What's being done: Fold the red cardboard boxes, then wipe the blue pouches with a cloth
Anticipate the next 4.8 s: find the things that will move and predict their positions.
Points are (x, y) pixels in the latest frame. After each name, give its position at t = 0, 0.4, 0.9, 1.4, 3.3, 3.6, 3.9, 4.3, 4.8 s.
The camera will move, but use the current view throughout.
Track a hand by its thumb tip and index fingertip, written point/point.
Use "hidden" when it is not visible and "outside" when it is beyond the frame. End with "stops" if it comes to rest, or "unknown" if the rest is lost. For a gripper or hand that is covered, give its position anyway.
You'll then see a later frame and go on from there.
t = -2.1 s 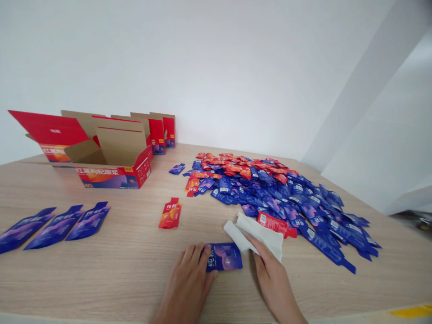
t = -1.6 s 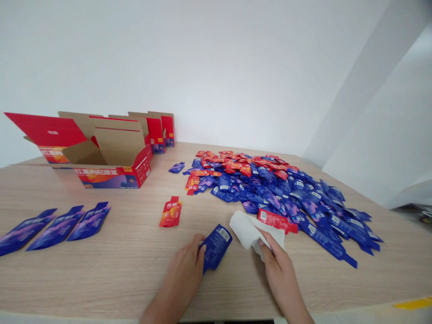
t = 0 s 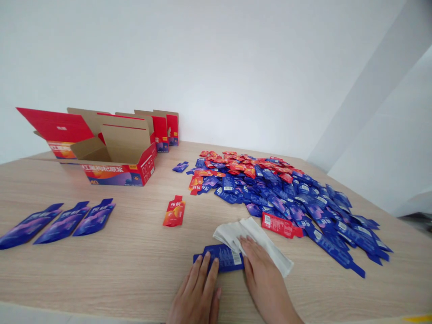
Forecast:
blue pouch: (221, 257) (209, 266) (204, 254) (218, 258) (196, 260) (218, 253) (213, 261) (213, 263) (212, 265)
white cloth: (253, 243) (238, 247) (240, 245) (237, 237) (228, 243) (255, 237) (234, 240) (219, 245) (228, 242)
left hand: (214, 287)/(216, 261) (209, 288)/(217, 264) (206, 289)/(217, 264) (205, 290)/(216, 267) (204, 291)/(209, 273) (206, 290)/(212, 267) (204, 290)/(213, 267) (204, 292)/(210, 275) (204, 292)/(212, 272)
right hand: (245, 257)/(234, 241) (232, 275)/(214, 251) (230, 276)/(211, 249) (234, 263)/(225, 237) (227, 277)/(207, 250) (254, 256)/(240, 234) (235, 269)/(217, 244) (220, 274)/(203, 249) (229, 265)/(212, 243)

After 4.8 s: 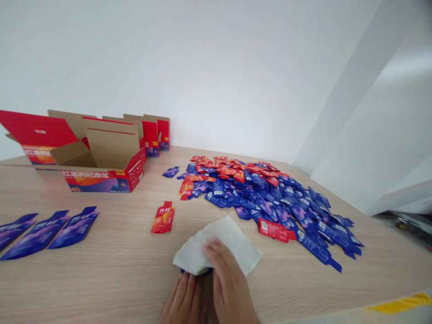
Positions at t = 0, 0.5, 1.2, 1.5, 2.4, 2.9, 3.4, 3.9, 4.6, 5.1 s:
blue pouch: (202, 272) (207, 270) (209, 262) (210, 258) (208, 257) (206, 259) (205, 252) (199, 243) (90, 290) (96, 250)
white cloth: (218, 247) (217, 244) (203, 256) (244, 244) (237, 247) (229, 243) (244, 241) (244, 243) (244, 247) (241, 246)
left hand: (193, 301)/(201, 279) (195, 301)/(202, 279) (190, 305)/(194, 280) (189, 302)/(193, 274) (188, 300)/(193, 274) (186, 300)/(192, 275) (192, 266)/(191, 246) (179, 254)/(186, 248) (105, 247)/(116, 243) (108, 262)/(113, 244)
right hand: (219, 270)/(202, 249) (221, 265)/(206, 243) (210, 283)/(189, 259) (244, 257)/(231, 238) (243, 267)/(227, 243) (232, 266)/(215, 244) (244, 255)/(232, 240) (245, 256)/(233, 242) stops

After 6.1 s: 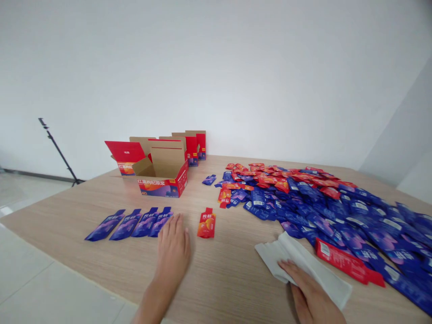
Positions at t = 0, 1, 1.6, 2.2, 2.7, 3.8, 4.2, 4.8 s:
blue pouch: (407, 286) (419, 291) outside (326, 289) (262, 290) (257, 279) stops
white cloth: (302, 265) (310, 273) (310, 273) (310, 273) (310, 273) (307, 268) (265, 275) (299, 275)
left hand: (186, 231)/(185, 217) (255, 281)/(262, 261) (253, 279)/(263, 263) (260, 275)/(263, 272) (249, 268)/(250, 266) (240, 312)/(241, 283) (228, 323)/(235, 301) (233, 322)/(239, 292)
right hand: (294, 283)/(279, 264) (409, 288)/(421, 281) outside (336, 288)/(327, 280) (273, 291)/(270, 302) (310, 274)/(306, 268) (249, 299)/(236, 272) (279, 286)/(268, 257)

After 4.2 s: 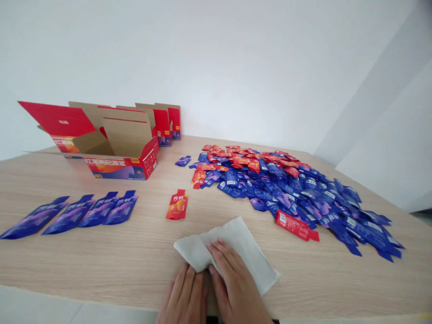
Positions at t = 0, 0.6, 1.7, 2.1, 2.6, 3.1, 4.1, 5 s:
blue pouch: (220, 255) (220, 254) (221, 252) (213, 260) (211, 262) (209, 264) (222, 252) (223, 251)
white cloth: (228, 253) (260, 248) (266, 239) (240, 247) (226, 250) (234, 248) (265, 242) (264, 240)
left hand: (195, 293)/(203, 272) (200, 291)/(207, 265) (201, 299)/(210, 267) (200, 299)/(210, 268) (200, 298)/(209, 268) (201, 298)/(209, 270) (204, 293)/(208, 266) (201, 291)/(209, 264)
right hand: (215, 270)/(204, 249) (243, 254)/(236, 231) (254, 243)/(245, 230) (237, 263)/(222, 245) (225, 268)/(208, 250) (225, 266)/(212, 246) (246, 251)/(238, 234) (250, 249)/(240, 234)

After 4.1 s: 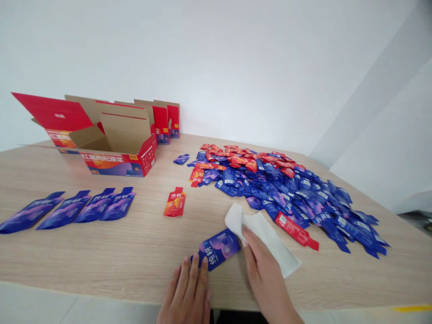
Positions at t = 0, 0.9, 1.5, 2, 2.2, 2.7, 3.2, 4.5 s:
blue pouch: (219, 249) (219, 248) (219, 249) (219, 249) (211, 254) (216, 253) (220, 251) (208, 265)
white cloth: (261, 238) (259, 237) (268, 235) (263, 237) (238, 241) (253, 243) (262, 242) (230, 248)
right hand: (242, 248)/(235, 231) (246, 246)/(237, 231) (251, 241)/(244, 228) (245, 244)/(237, 229) (224, 257)/(213, 237) (234, 252)/(226, 234) (236, 249)/(230, 232) (224, 268)/(209, 250)

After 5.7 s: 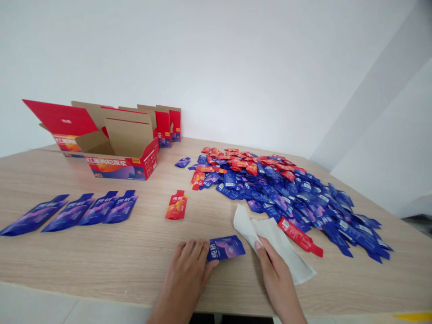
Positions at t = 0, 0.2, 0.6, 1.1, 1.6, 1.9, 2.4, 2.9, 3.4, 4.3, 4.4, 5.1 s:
blue pouch: (223, 248) (221, 241) (218, 248) (219, 257) (222, 254) (198, 255) (220, 253) (221, 252) (222, 251) (211, 257) (222, 250) (222, 251)
white cloth: (272, 244) (275, 245) (266, 243) (246, 245) (269, 253) (235, 256) (259, 253) (257, 246) (270, 248) (238, 249) (264, 246) (268, 252)
left hand: (210, 256)/(209, 244) (202, 248)/(209, 244) (201, 266)/(205, 248) (196, 284)/(211, 258) (202, 289)/(211, 262) (211, 295)/(212, 266) (207, 290)/(210, 262) stops
right hand: (257, 244)/(251, 236) (261, 242)/(256, 236) (256, 240)/(252, 233) (230, 258)/(224, 241) (248, 260)/(244, 241) (219, 268)/(211, 246) (233, 257)/(229, 236) (239, 251)/(234, 234) (254, 251)/(251, 236) (229, 263)/(220, 244) (247, 254)/(243, 238) (242, 253)/(238, 235)

